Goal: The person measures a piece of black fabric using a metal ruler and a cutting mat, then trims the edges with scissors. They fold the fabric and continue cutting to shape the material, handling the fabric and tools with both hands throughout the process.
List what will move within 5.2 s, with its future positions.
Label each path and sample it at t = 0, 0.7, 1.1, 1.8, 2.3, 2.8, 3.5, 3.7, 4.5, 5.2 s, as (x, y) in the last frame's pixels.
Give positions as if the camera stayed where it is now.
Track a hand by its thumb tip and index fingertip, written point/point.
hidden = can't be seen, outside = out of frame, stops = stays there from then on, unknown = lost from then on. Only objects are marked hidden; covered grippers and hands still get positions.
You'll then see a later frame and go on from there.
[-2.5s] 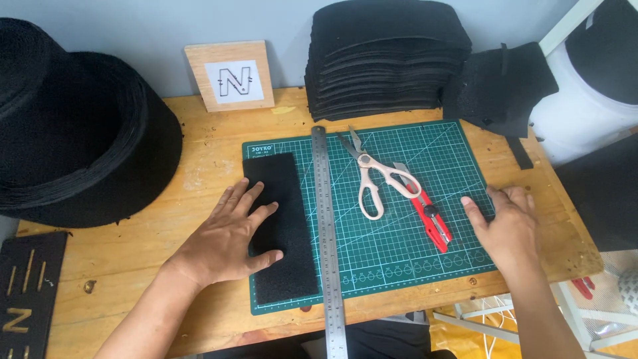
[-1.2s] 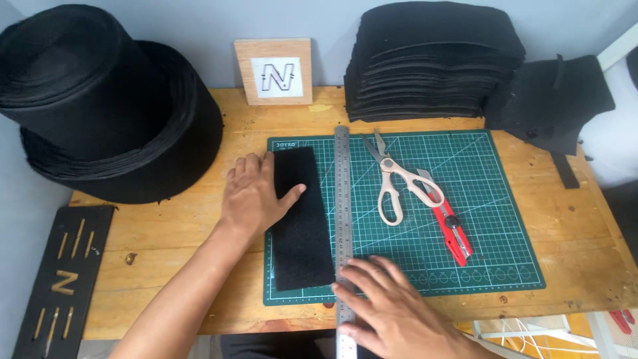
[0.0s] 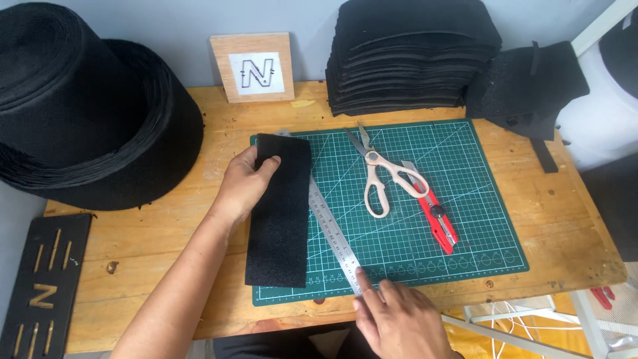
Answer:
black fabric strip: (279, 211) (279, 212) (280, 212) (282, 210) (302, 201) (297, 215) (302, 212) stops
metal ruler: (335, 236) (380, 216) (381, 215) (387, 214) (394, 219) stops
pink-handled scissors: (381, 168) (381, 168) (381, 168) (381, 168) (385, 167) (384, 161) (359, 140) (361, 145) (348, 174) (341, 174)
left hand: (276, 157)/(283, 153) (277, 159)/(282, 153) (278, 156)/(282, 152) (282, 156)/(286, 148) (314, 143)/(307, 128) (308, 146)/(299, 145) (313, 148)/(301, 132) (308, 152)/(294, 140) (309, 154)/(290, 146) (315, 156)/(294, 148)
right hand: (356, 304)/(359, 269) (406, 286)/(411, 256) (390, 289)/(386, 248) (388, 257)/(396, 227) (380, 177)/(395, 164) (374, 185)/(394, 169) (373, 171)/(357, 139) (388, 177)/(357, 138) (349, 211)/(334, 161) (343, 216)/(334, 157)

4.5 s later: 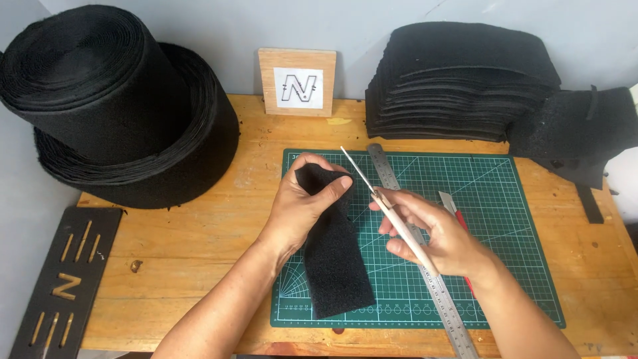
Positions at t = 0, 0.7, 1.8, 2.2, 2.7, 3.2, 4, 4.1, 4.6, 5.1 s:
pink-handled scissors: (389, 209) (380, 207) (376, 208) stops
right hand: (386, 247)/(374, 192) (376, 249)/(375, 188) (375, 245)/(371, 188) (375, 243)/(372, 191) (371, 245)/(366, 194) (371, 243)/(365, 192) stops

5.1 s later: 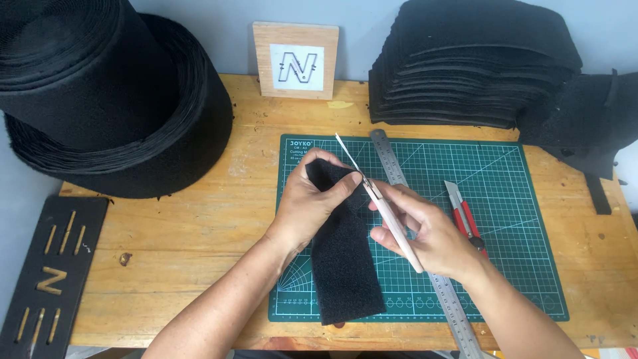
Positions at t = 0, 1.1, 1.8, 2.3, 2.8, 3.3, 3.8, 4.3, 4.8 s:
black fabric strip: (343, 245) (339, 238) (352, 252) (352, 240) (272, 212) (341, 226) stops
pink-handled scissors: (379, 200) (441, 157) (434, 170) (444, 169) (395, 193) (396, 195) (394, 203) stops
left hand: (355, 179)/(339, 169) (337, 167)/(338, 153) (362, 189)/(360, 170) (361, 182)/(365, 178) (352, 178)/(360, 171) (363, 189)/(369, 177) (364, 181)/(369, 173) (365, 186)/(369, 176) (362, 188)/(366, 176)
right hand: (371, 234)/(367, 182) (423, 186)/(422, 156) (406, 204)/(414, 173) (413, 196)/(429, 172) (376, 226)/(387, 196) (382, 229)/(382, 193) (385, 240)/(377, 197) (382, 233)/(381, 188) (385, 229)/(386, 188)

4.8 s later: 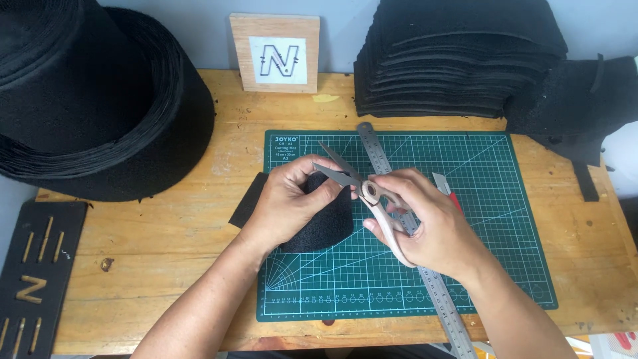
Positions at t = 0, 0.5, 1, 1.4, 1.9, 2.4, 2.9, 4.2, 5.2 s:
black fabric strip: (324, 224) (325, 223) (325, 224) (327, 222) (327, 223) (327, 223) (327, 224) (327, 222) (328, 207)
pink-handled scissors: (374, 199) (372, 197) (371, 197) (372, 196) (372, 196) (372, 198) (372, 199) (375, 187) (420, 150)
left hand: (345, 184)/(349, 172) (346, 180)/(349, 170) (345, 179)/(349, 170) (345, 176)/(346, 167) (345, 176)/(347, 167) (346, 177)/(347, 167) (348, 178)/(349, 172) (347, 177)/(349, 171) (327, 157)/(332, 146)
right hand: (370, 226)/(370, 183) (364, 223)/(365, 179) (363, 222)/(366, 178) (365, 222)/(367, 181) (365, 222)/(367, 181) (363, 224)/(364, 181) (364, 226)/(364, 183) (369, 221)/(372, 193) (396, 180)/(395, 164)

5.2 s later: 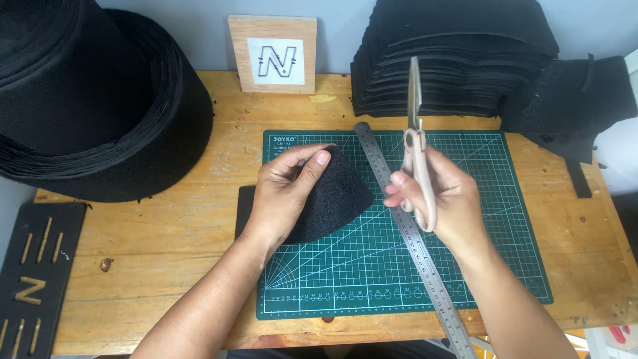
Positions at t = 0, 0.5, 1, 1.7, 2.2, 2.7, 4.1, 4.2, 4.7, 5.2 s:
black fabric strip: (327, 204) (338, 217) (370, 146) (340, 227) (345, 218) (331, 227) (333, 236) stops
pink-handled scissors: (417, 148) (400, 167) (495, 112) (385, 174) (384, 174) (369, 184) (372, 192) stops
left hand: (325, 155)/(330, 144) (358, 183)/(359, 161) (298, 146)/(292, 135) (337, 181)/(344, 174) (346, 178)/(348, 161) (325, 166)/(330, 157) (337, 181)/(342, 166) (337, 180)/(342, 165) stops
right hand: (393, 177)/(392, 161) (376, 203)/(389, 163) (446, 146)/(474, 115) (369, 209)/(374, 167) (364, 204)/(376, 172) (353, 212)/(360, 174) (370, 208)/(372, 167) (369, 209)/(373, 168) stops

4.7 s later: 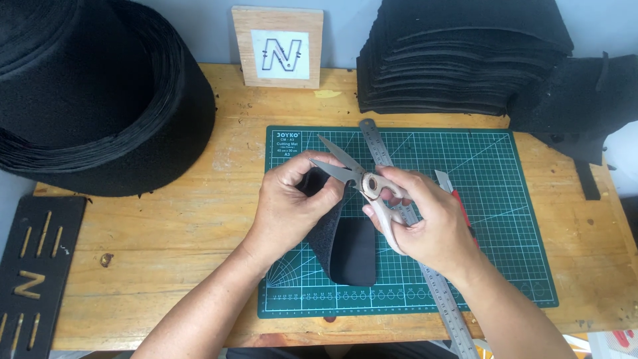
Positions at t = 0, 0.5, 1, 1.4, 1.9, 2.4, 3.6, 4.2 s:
black fabric strip: (337, 235) (338, 235) (338, 234) (340, 233) (340, 232) (343, 231) (345, 223) (364, 198)
pink-handled scissors: (375, 191) (374, 191) (373, 191) (373, 191) (373, 192) (375, 194) (407, 157) (437, 148)
right hand: (371, 211)/(377, 169) (371, 212)/(375, 171) (367, 213)/(372, 173) (367, 215)/(371, 174) (367, 216)/(372, 175) (367, 222)/(371, 177) (383, 194)/(391, 163) (395, 185)/(416, 149)

